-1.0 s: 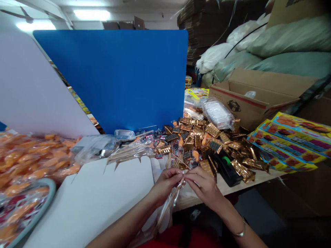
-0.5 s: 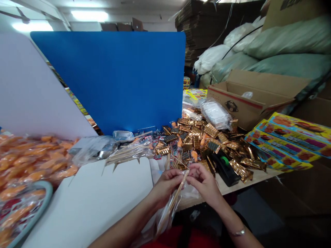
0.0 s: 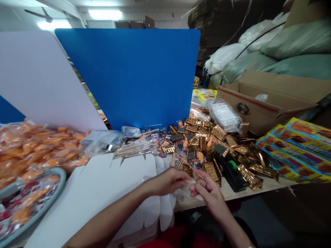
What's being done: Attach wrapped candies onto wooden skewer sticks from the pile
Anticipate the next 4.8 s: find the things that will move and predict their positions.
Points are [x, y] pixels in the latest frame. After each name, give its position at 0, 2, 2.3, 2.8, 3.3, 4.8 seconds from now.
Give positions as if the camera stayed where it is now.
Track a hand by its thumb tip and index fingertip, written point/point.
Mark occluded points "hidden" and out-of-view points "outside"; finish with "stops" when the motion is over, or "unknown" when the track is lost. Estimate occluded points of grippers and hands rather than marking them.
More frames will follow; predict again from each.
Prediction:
small bunch of wooden skewers: hidden [219, 167] [226, 171] [214, 187] [202, 189] [199, 163]
clear plastic sleeve: hidden hidden hidden [192, 177] [194, 182] [187, 166]
right hand: [197, 184]/[192, 176] [226, 161]/[224, 161] [239, 166]/[238, 167] [217, 176]/[217, 180] [209, 172]/[211, 179] [209, 161]/[209, 162]

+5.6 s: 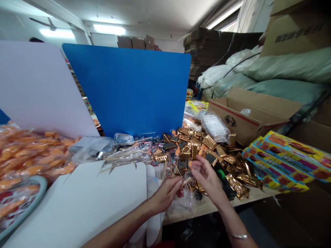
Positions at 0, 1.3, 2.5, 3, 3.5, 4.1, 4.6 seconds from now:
small bunch of wooden skewers: [184, 185] [188, 205] [185, 213] [184, 209] [176, 210] [181, 214] [162, 221]
clear plastic sleeve: [182, 191] [187, 201] [185, 210] [184, 208] [169, 218] [178, 220] [160, 226]
left hand: [184, 183]/[185, 195] [191, 178]/[190, 177] [190, 179]/[191, 181] [194, 191]/[192, 189] [196, 191]/[195, 186] [194, 190]/[185, 175] [180, 194]/[177, 197]
right hand: [195, 173]/[195, 161] [192, 173]/[192, 177] [212, 188]/[214, 175] [195, 183]/[193, 183] [203, 193]/[195, 190] [192, 184]/[189, 184] [191, 214]/[179, 201]

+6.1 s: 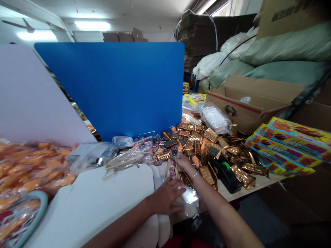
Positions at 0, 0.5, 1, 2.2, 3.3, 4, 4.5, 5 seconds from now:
small bunch of wooden skewers: hidden [176, 169] [178, 174] [185, 184] [222, 183] [208, 205] [218, 162] [209, 162]
clear plastic sleeve: hidden hidden hidden hidden [187, 178] [194, 187] [176, 179] [175, 180]
left hand: [178, 205]/[183, 187] [180, 202]/[181, 188] [179, 183]/[178, 178] [184, 183]/[188, 177] [187, 172]/[186, 173] [194, 179]/[193, 182] [176, 163]/[178, 168] [177, 164]/[179, 169]
right hand: [173, 160]/[175, 161] [173, 160]/[174, 160] [178, 151]/[177, 155] [186, 179]/[182, 178] [222, 175]/[217, 174] [202, 180]/[201, 184] [233, 158]/[228, 157] [219, 156]/[215, 155]

